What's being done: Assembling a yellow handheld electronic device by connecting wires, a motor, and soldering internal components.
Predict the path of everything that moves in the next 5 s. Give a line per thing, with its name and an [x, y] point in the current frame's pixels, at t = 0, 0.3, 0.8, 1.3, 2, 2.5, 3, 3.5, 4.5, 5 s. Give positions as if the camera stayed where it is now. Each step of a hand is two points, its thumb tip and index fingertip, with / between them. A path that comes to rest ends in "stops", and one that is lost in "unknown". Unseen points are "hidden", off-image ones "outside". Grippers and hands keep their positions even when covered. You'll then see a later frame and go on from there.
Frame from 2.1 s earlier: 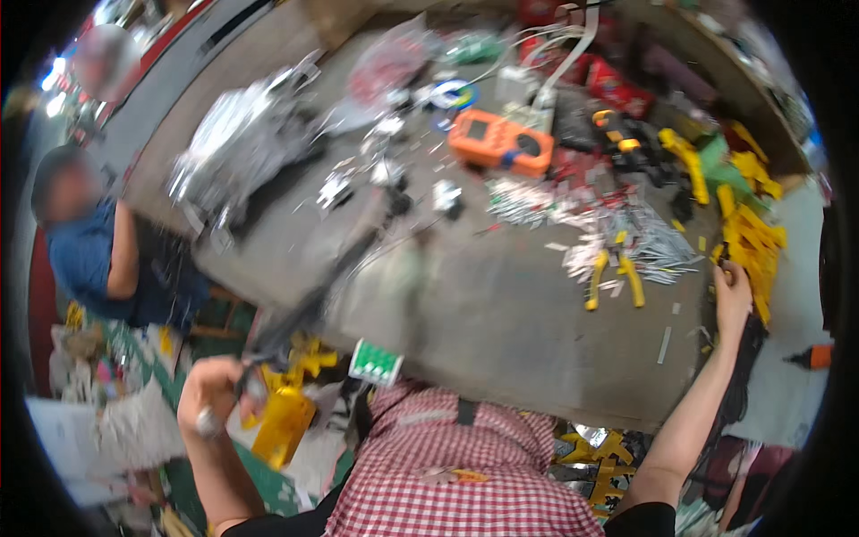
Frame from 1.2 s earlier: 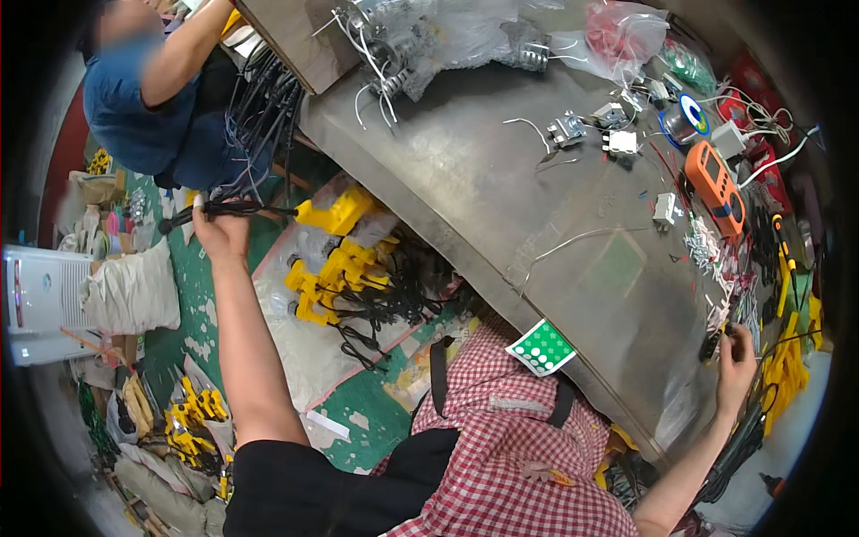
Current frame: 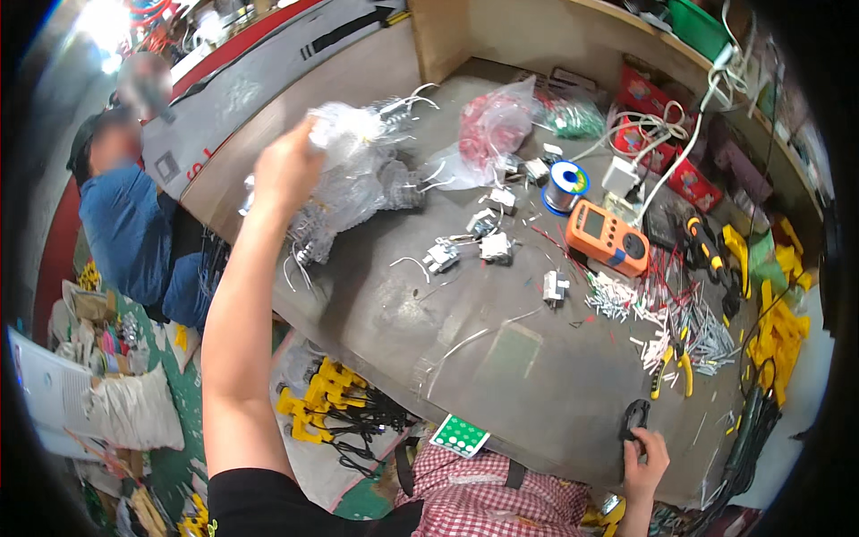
black plastic spacer ring: [635, 420] [629, 411] [642, 418] [655, 446] [612, 437] [630, 436] stops
bubble-wrapped round metal heating plate: [346, 154] [353, 221] [518, 359] [505, 356] [500, 392] [514, 397] stops
yellow pistol-grip housing half: [737, 255] [737, 255] [737, 255] [737, 255] [737, 255] [756, 280] [620, 354] [637, 365] [660, 369] [663, 374]
long silver screw: [699, 428] [699, 428] [699, 428] [699, 428] [699, 428] [699, 428] [686, 400] [667, 366] [663, 350] [645, 378]
long silver screw: hidden hidden hidden hidden hidden hidden hidden hidden [678, 396] [702, 391]
left hand: [316, 155]/[311, 121] [307, 229]/[308, 200] [520, 437]/[563, 410] [579, 433]/[583, 422] [573, 449]/[598, 424] [589, 462]/[625, 408] [616, 375]/[612, 342] [625, 390]/[620, 348] [650, 394]/[645, 351] [648, 411]/[646, 359]
right hand: [626, 447]/[634, 435] [617, 437]/[624, 425] [618, 439]/[635, 420] [617, 470]/[654, 424] [683, 362]/[688, 339] [759, 324]/[764, 312] [702, 406]/[707, 399] [690, 384]/[694, 363] [687, 420]/[696, 398] [697, 392]/[716, 376]

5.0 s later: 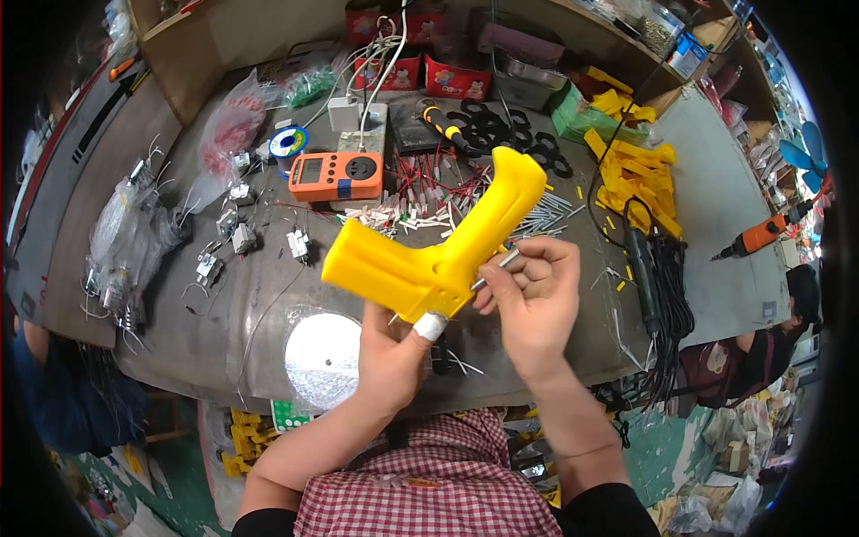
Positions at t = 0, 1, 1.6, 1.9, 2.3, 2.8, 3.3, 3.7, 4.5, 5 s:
black plastic spacer ring: [439, 356] [430, 357] [429, 361] [413, 363] [408, 369] [413, 370] [416, 372] [419, 370] [411, 367] [411, 366]
bubble-wrapped round metal heating plate: [336, 360] [325, 359] [322, 362] [306, 360] [306, 362] [303, 359] [310, 361] stops
yellow pistol-grip housing half: [432, 273] [482, 343] [465, 337] [460, 343] [455, 349] [455, 351] [456, 353] [457, 350] [450, 347] [449, 346]
long silver screw: [437, 283] [450, 342] [482, 334] [463, 340] [461, 352] [466, 352] [470, 358] [474, 353] hidden hidden
long silver screw: [495, 268] [448, 374] [487, 370] [463, 383] [460, 390] [465, 388] [472, 388] [470, 386] [467, 384] [467, 379]
dark green electric screwdriver: [643, 275] [643, 275] [643, 275] [640, 260] [666, 270] [580, 327] [574, 330] [574, 323] [580, 348] [576, 353]
left hand: [438, 318]/[409, 266] [431, 381]/[434, 323] [429, 391]/[430, 330] [416, 389]/[416, 329] [411, 398]/[413, 339] [411, 396]/[417, 342] [414, 397]/[418, 338] [419, 399]/[421, 335] [415, 395]/[412, 335] [419, 391]/[410, 331]
right hand: [488, 272]/[508, 243] [508, 370]/[497, 339] [510, 364]/[489, 328] [639, 284]/[655, 264] [652, 290]/[655, 270] [628, 303]/[604, 281] [620, 308]/[602, 287] [620, 299]/[602, 279] [630, 327]/[610, 300] [622, 336]/[607, 311]

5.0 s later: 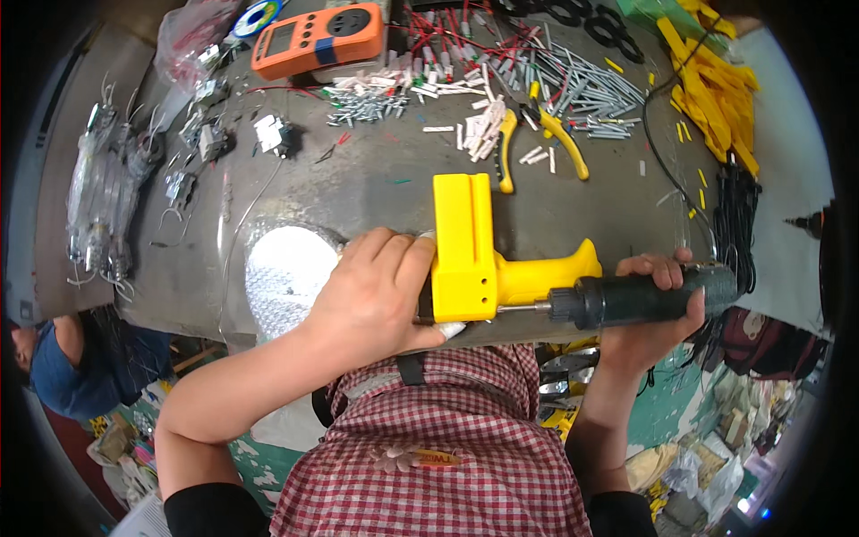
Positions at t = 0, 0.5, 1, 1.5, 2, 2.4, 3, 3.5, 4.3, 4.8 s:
black plastic spacer ring: [425, 295] [467, 271] [507, 247] [448, 277] [444, 276] [444, 276] [446, 268] [429, 245] [409, 248] [409, 248]
bubble-wrapped round metal heating plate: [298, 281] [302, 282] [352, 268] [321, 248] [328, 254] [328, 254] [338, 255] [309, 253] [303, 260] [303, 260]
yellow pistol-grip housing half: [479, 271] [486, 269] [543, 222] [482, 277] [475, 279] [475, 279] [493, 257] [478, 264] [469, 249] [469, 249]
dark green electric screwdriver: [642, 298] [639, 300] [692, 222] [716, 185] [685, 195] stops
indicator light with red and black wires: hidden hidden hidden hidden hidden hidden hidden hidden [489, 68] [476, 342]
left hand: [437, 323]/[426, 244] [443, 327]/[431, 241] [472, 296]/[466, 224] [362, 291]/[341, 231] [300, 363]/[298, 349] [296, 367]/[289, 352] [296, 280]/[309, 216] [291, 316]/[295, 289] [371, 231]/[369, 201] [386, 362]/[377, 344]
right hand: [701, 294]/[688, 252] [698, 295]/[684, 260] [737, 200]/[704, 171] [701, 171]/[725, 159] [297, 366]/[286, 355] [300, 358]/[286, 349] [535, 209]/[532, 200] [540, 241]/[550, 217] [493, 88]/[492, 75] [535, 309]/[539, 296]

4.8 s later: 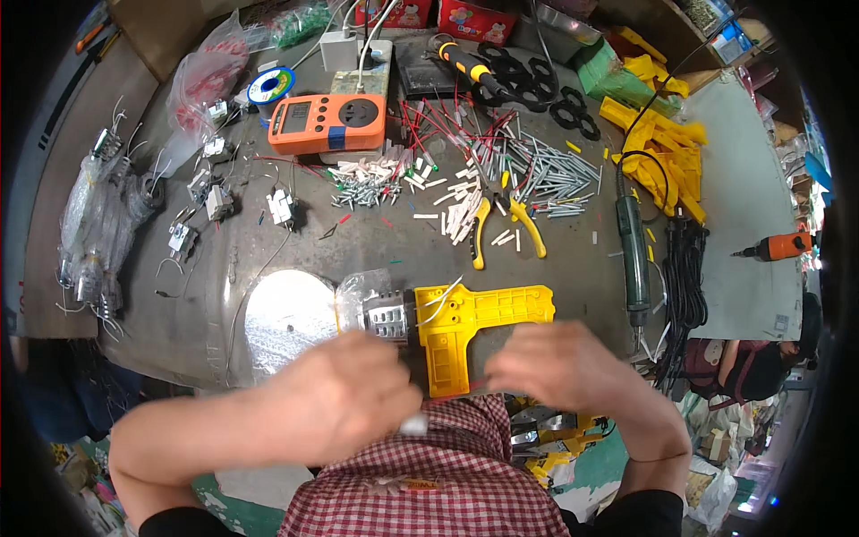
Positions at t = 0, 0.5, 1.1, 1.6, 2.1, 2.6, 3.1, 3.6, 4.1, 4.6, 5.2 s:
bubble-wrapped round metal heating plate: [306, 322] [302, 326] [307, 325] [305, 324] [305, 322] [305, 323] [287, 313] [260, 348] [249, 360] [284, 339] [284, 347]
yellow pistol-grip housing half: [458, 318] [450, 325] [444, 345] [433, 338] [434, 340] [439, 339] [458, 321] [464, 382] [451, 398] [449, 353] [439, 362]
indicator light with red and black wires: [463, 391] [497, 284] [467, 327] [480, 308] [478, 316] [471, 319] [463, 345] [420, 433] [405, 465] [414, 404] [424, 334]
left hand: [391, 410]/[384, 395] [427, 345]/[426, 306] [438, 330]/[437, 304] [422, 321]/[429, 303] [417, 327]/[428, 301] [425, 325]/[432, 299] [401, 363]/[413, 282] [426, 391]/[430, 337] [424, 413]/[437, 362] [427, 354]/[439, 301] [401, 331]/[402, 316]
right hand: [508, 363]/[510, 353] [481, 306]/[483, 297] [482, 330]/[472, 322] [480, 309]/[477, 292] [477, 315]/[469, 300] [484, 317]/[478, 306] [532, 307]/[527, 277] [512, 385]/[514, 386] [501, 418]/[504, 416] [507, 331]/[509, 319] [456, 338]/[463, 330]

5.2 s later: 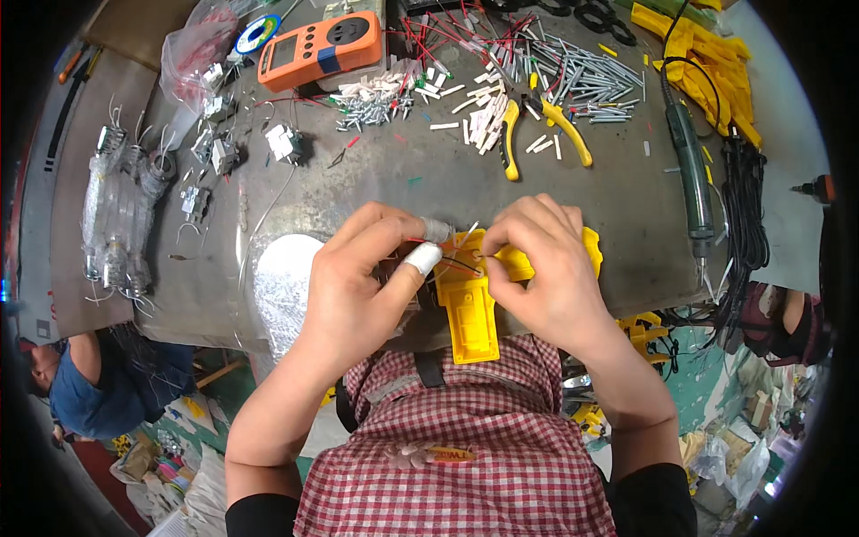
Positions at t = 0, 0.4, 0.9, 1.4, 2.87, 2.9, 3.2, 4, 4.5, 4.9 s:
indicator light with red and black wires: [450, 260] [450, 255] [466, 265] [487, 245] [460, 253] [460, 252] [469, 254] [438, 260] [429, 264] [425, 264]
left hand: [421, 259]/[419, 240] [418, 265]/[415, 248] [439, 281]/[425, 244] [435, 291]/[443, 271] [431, 272]/[438, 258] [432, 273]/[438, 257] [436, 278]/[442, 265] [414, 278]/[410, 256] [405, 271]/[403, 250] [404, 274]/[400, 252]
right hand: [489, 265]/[496, 253] [477, 273]/[482, 259] [475, 279]/[474, 263] [478, 256]/[482, 246] [477, 267]/[473, 252] [476, 268]/[474, 252] [476, 269]/[483, 257] [439, 286]/[444, 261] [435, 278]/[439, 268] [437, 283]/[446, 279]

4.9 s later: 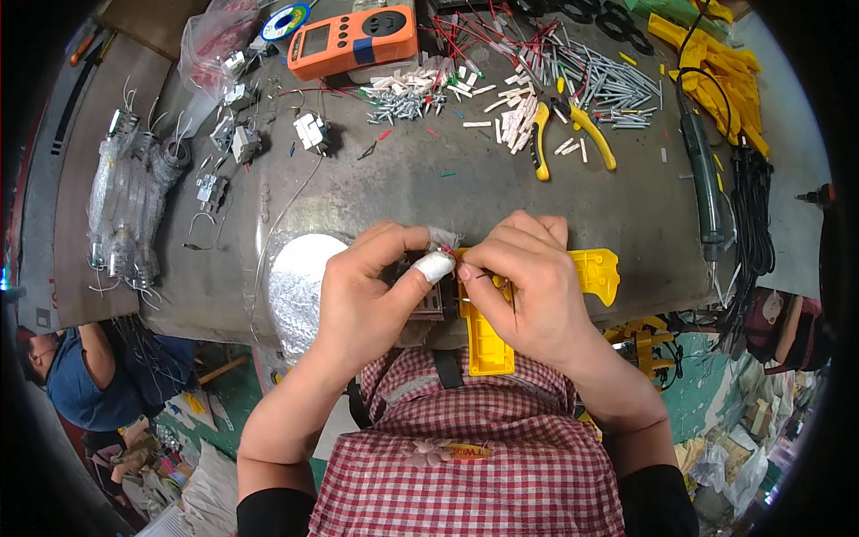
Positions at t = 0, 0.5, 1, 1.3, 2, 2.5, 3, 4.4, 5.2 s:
indicator light with red and black wires: [456, 259] [458, 263] [439, 263] [432, 260] [438, 255] [442, 257] [443, 258] [433, 260] [456, 269]
small white insulating sleeve: hidden hidden hidden hidden hidden hidden hidden [386, 247] [436, 271]
left hand: [435, 269]/[430, 247] [426, 273]/[424, 256] [398, 271]/[409, 252] [408, 256]/[408, 244] [406, 264]/[398, 241] [399, 265]/[393, 255] [424, 269]/[425, 257] [380, 257]/[361, 205] [433, 287]/[431, 238]
right hand: [469, 279]/[478, 274] [453, 279]/[470, 269] [450, 276]/[461, 269] [444, 267]/[450, 257] [449, 264]/[457, 252] [448, 270]/[454, 261] [451, 273]/[463, 268] [447, 271]/[456, 265] [461, 278]/[467, 265]

